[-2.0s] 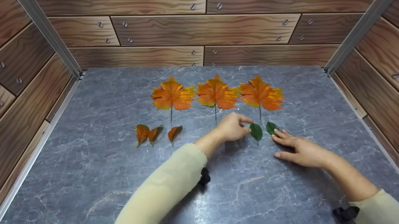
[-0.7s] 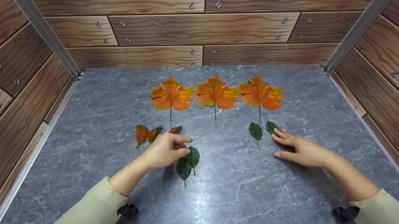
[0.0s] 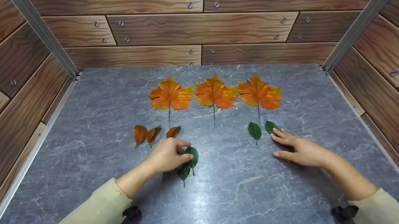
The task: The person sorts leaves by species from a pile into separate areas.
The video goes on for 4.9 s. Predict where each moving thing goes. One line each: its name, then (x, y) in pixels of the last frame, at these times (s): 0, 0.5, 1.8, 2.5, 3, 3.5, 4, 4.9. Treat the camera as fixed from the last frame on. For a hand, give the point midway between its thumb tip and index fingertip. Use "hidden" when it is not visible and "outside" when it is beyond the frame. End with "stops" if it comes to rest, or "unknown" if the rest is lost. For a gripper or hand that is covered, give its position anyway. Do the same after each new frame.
small green leaf: (192, 156) (192, 156) (193, 158) (202, 146) (227, 136) (237, 129) stops
left hand: (199, 152) (199, 154) (202, 158) (211, 146) (234, 137) (243, 129) stops

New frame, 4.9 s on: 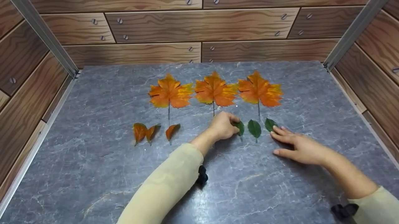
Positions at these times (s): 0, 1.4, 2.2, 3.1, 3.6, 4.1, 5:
small dark green leaf: (184, 171) (184, 171) (184, 171) (184, 171) (184, 168) (184, 168) (197, 154)
left hand: (244, 128) (243, 124) (238, 141) (201, 158) (194, 166) (193, 167) (206, 158)

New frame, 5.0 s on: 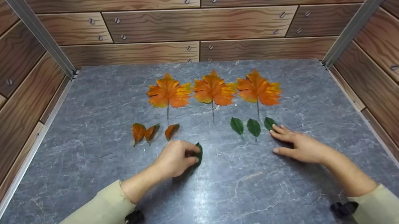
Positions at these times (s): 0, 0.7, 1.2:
small dark green leaf: (196, 154) (218, 130) (224, 127)
left hand: (206, 158) (226, 133) (231, 128)

